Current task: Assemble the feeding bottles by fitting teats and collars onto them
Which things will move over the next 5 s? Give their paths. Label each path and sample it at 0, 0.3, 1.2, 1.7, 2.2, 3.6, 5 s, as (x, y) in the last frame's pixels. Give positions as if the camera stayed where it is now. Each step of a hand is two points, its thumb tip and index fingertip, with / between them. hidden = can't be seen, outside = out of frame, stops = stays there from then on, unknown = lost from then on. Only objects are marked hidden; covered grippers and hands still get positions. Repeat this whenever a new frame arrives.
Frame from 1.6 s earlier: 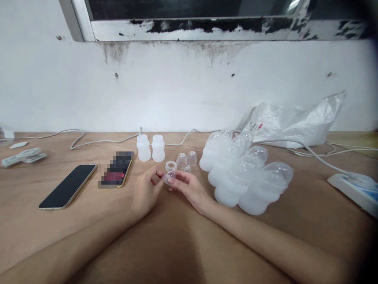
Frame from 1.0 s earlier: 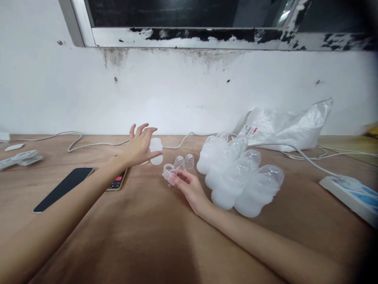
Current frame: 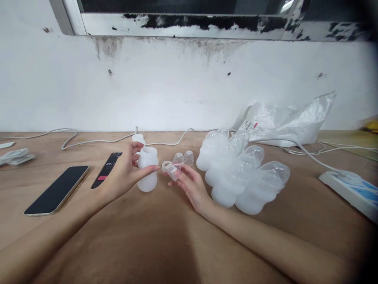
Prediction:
frosted white bottle body: (147, 169) (157, 176) (157, 184) (155, 180) (155, 181) (157, 184) (155, 180)
left hand: (156, 167)/(146, 150) (166, 183)/(164, 167) (161, 192)/(158, 176) (158, 187)/(159, 171) (160, 188)/(160, 171) (160, 194)/(162, 173) (158, 184)/(159, 167)

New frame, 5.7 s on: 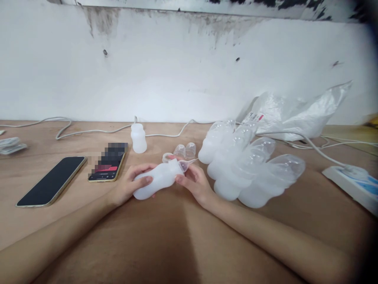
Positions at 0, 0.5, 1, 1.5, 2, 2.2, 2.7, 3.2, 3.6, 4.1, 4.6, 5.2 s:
frosted white bottle body: (154, 180) (158, 176) (155, 170) (154, 165) (146, 157) (146, 158) (145, 157) (143, 162) (145, 171) (145, 174) stops
white collar with clear teat fitted: (177, 167) (180, 166) (174, 160) (172, 153) (159, 143) (159, 144) (159, 144) (162, 150) (167, 166) (170, 170) stops
clear dome cap: (180, 151) (180, 151) (180, 151) (178, 153) (176, 155) (175, 154) (174, 148) (185, 147) (186, 164) (183, 168) (180, 170) (179, 170)
left hand: (153, 178)/(164, 170) (160, 183)/(163, 163) (158, 179)/(158, 158) (156, 173)/(154, 155) (150, 161)/(145, 149) (150, 161)/(145, 149) (149, 161)/(145, 149) (146, 165)/(146, 154) (145, 176)/(142, 165) (146, 178)/(145, 167) stops
right hand: (173, 176)/(169, 161) (176, 166)/(180, 173) (179, 162)/(180, 168) (181, 155)/(175, 153) (179, 155)/(176, 150) (177, 157)/(174, 152) (170, 148)/(168, 140) (186, 150)/(188, 138) (189, 172)/(191, 160) (185, 176)/(185, 161) (182, 177)/(182, 162) (182, 176)/(179, 158)

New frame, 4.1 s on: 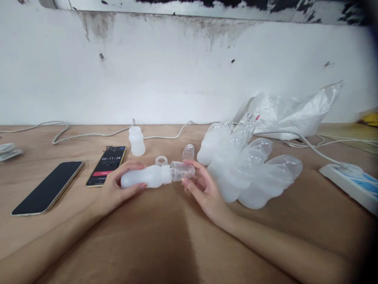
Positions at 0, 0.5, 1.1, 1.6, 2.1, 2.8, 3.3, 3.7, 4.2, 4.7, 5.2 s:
frosted white bottle body: (144, 177) (143, 177) (144, 178) (144, 178) (145, 179) (144, 180) (146, 179) (147, 181) (160, 179) (197, 158) (201, 158)
white collar with clear teat fitted: (169, 174) (168, 174) (169, 174) (169, 175) (169, 175) (170, 176) (172, 176) (172, 177) (174, 163) (202, 142) (206, 142)
clear dome cap: (182, 171) (179, 173) (179, 173) (179, 174) (179, 174) (180, 175) (181, 174) (182, 175) (179, 159) (204, 138) (208, 137)
left hand: (145, 182)/(144, 170) (145, 182)/(144, 171) (145, 183)/(144, 171) (146, 183)/(145, 171) (146, 184)/(145, 172) (147, 185)/(145, 173) (151, 183)/(145, 174) (150, 186)/(146, 174) (164, 192)/(160, 176) (202, 170)/(193, 159) (206, 176)/(196, 154)
right hand: (185, 179)/(184, 163) (182, 180)/(181, 164) (182, 179)/(178, 161) (181, 179)/(176, 162) (180, 180)/(176, 164) (180, 181)/(175, 165) (181, 182)/(178, 165) (181, 184)/(178, 166) (182, 203)/(190, 173) (174, 241)/(161, 242) (172, 242)/(159, 241)

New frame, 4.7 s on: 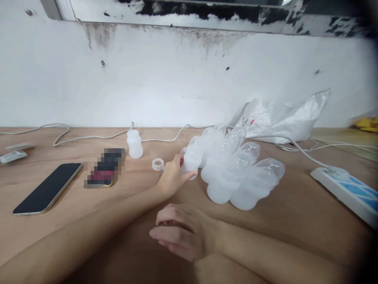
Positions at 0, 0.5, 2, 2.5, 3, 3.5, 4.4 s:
white collar ring: (158, 164) (158, 164) (158, 164) (158, 164) (158, 164) (155, 170) (161, 174)
clear silicone teat: hidden (166, 170) (166, 170) (166, 170) (166, 170) (164, 171) (165, 187)
left hand: (196, 172)/(188, 162) (200, 178)/(191, 156) (153, 196)/(160, 177) (154, 196)/(159, 177) (153, 192)/(158, 173) (156, 178)/(157, 170) (157, 169)/(161, 170)
right hand: (166, 238)/(153, 238) (164, 239)/(151, 237) (165, 196)/(167, 177) (165, 195)/(167, 177) (165, 194)/(166, 175) (166, 189)/(161, 174) (166, 188)/(158, 182)

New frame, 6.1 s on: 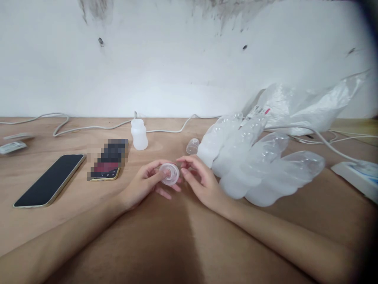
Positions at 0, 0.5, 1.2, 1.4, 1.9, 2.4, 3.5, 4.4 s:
left hand: (172, 170)/(177, 168) (171, 171)/(174, 170) (175, 176)/(174, 167) (173, 172)/(174, 166) (179, 185)/(176, 169) (178, 182)/(177, 169) (170, 169)/(176, 171) (176, 181)/(172, 168)
right hand: (183, 171)/(178, 164) (176, 177)/(174, 179) (176, 179)/(175, 185) (176, 176)/(175, 184) (174, 182)/(172, 180) (176, 181)/(177, 186) (179, 181)/(177, 190) (176, 179)/(174, 168)

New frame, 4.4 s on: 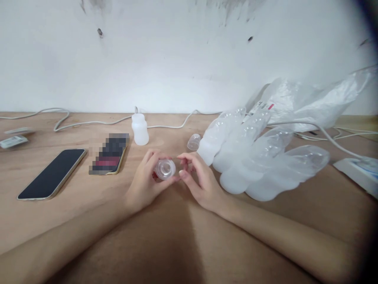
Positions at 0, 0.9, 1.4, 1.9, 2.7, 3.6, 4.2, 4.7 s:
white collar ring: (166, 169) (176, 169) (175, 170) (174, 165) (175, 168) stops
clear silicone teat: (167, 169) (176, 170) (175, 171) (174, 165) (175, 169) (177, 169) (174, 170) (174, 170)
left hand: (177, 176)/(173, 162) (177, 168)/(172, 167) (176, 165)/(172, 166) (175, 165)/(171, 162) (176, 168)/(168, 165) (176, 168)/(177, 166) (178, 175)/(180, 167) (180, 173)/(174, 168)
right hand: (177, 173)/(175, 162) (178, 165)/(173, 167) (175, 165)/(174, 169) (177, 167)/(171, 158) (177, 169)/(170, 162) (180, 172)/(175, 166) (181, 168)/(173, 167) (181, 165)/(172, 163)

